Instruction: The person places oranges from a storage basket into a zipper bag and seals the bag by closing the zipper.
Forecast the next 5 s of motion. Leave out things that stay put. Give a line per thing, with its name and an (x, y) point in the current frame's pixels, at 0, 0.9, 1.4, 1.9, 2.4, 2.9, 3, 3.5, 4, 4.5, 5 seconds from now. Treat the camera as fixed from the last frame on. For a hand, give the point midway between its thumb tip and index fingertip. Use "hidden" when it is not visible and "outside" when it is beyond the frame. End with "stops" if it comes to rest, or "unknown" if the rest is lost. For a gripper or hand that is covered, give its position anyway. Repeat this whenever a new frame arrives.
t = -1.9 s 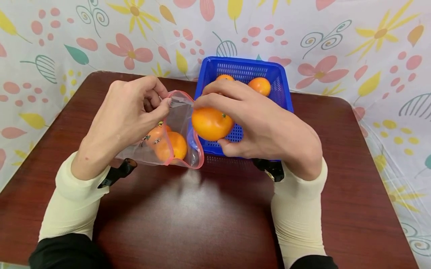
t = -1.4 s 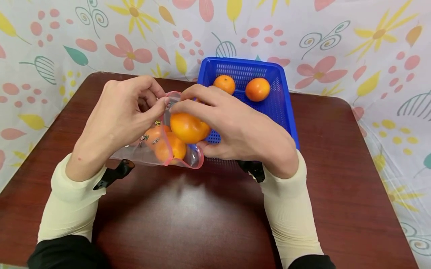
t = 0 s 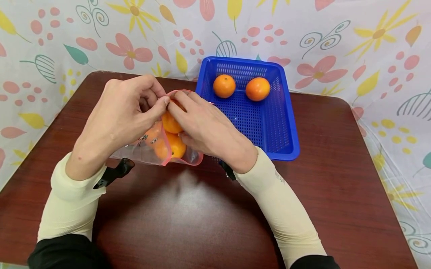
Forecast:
right hand: (180, 114) (183, 116) (193, 123) (211, 119) (241, 104) (257, 93) (259, 92) (264, 84) (266, 82) (263, 78) (262, 84)

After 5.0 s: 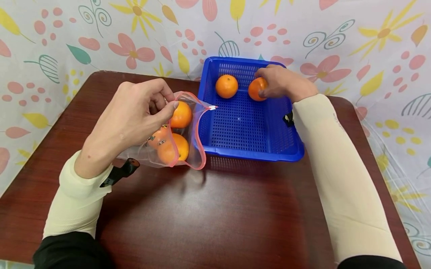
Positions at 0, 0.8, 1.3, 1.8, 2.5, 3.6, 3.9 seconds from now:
right hand: (265, 84) (259, 95) (259, 97) (261, 93) (260, 86) (265, 83) (262, 86)

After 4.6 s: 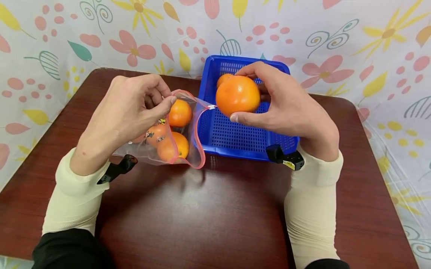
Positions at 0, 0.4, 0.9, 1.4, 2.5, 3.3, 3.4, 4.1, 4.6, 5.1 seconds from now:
clear zipper bag with pink trim: (166, 132) (165, 132) (161, 134) (158, 134) (154, 135) (153, 135) stops
orange: (238, 97) (220, 107) (195, 122) (186, 123) (172, 127) (163, 125) (162, 125) (150, 125) (148, 123) hidden
left hand: (178, 102) (177, 102) (174, 101) (172, 100) (169, 98) (167, 98) (167, 98) (165, 97) stops
right hand: (242, 99) (223, 111) (197, 124) (187, 125) (169, 131) (164, 132) (161, 133) (154, 126) (159, 123) (168, 117)

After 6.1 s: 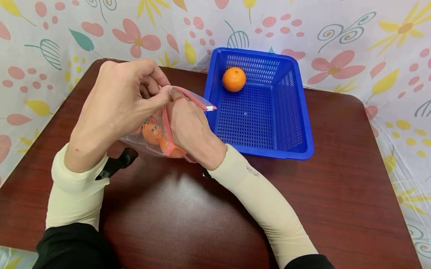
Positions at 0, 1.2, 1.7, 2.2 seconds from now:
clear zipper bag with pink trim: (158, 129) (162, 130) (164, 130) (167, 129)
right hand: (174, 111) (182, 122) (191, 122) (204, 109)

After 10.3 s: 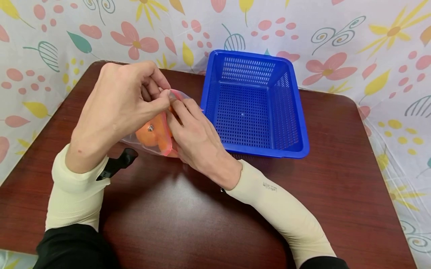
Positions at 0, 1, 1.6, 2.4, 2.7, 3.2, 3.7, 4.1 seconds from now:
clear zipper bag with pink trim: (156, 129) (154, 130) (156, 129) (158, 127) (156, 128) (151, 130) (151, 131) (151, 142)
orange: hidden hidden hidden (173, 117) (171, 119) (168, 122) (171, 126) (173, 136)
orange: (166, 120) (168, 113) (169, 115) (157, 108) (154, 109) (152, 112) (153, 115) (152, 123)
left hand: (173, 93) (173, 94) (170, 93) (164, 90) (161, 88) (156, 87) (148, 90) (146, 95)
right hand: (176, 114) (175, 112) (174, 113) (201, 111) (204, 112) (198, 119) (198, 123) (201, 136)

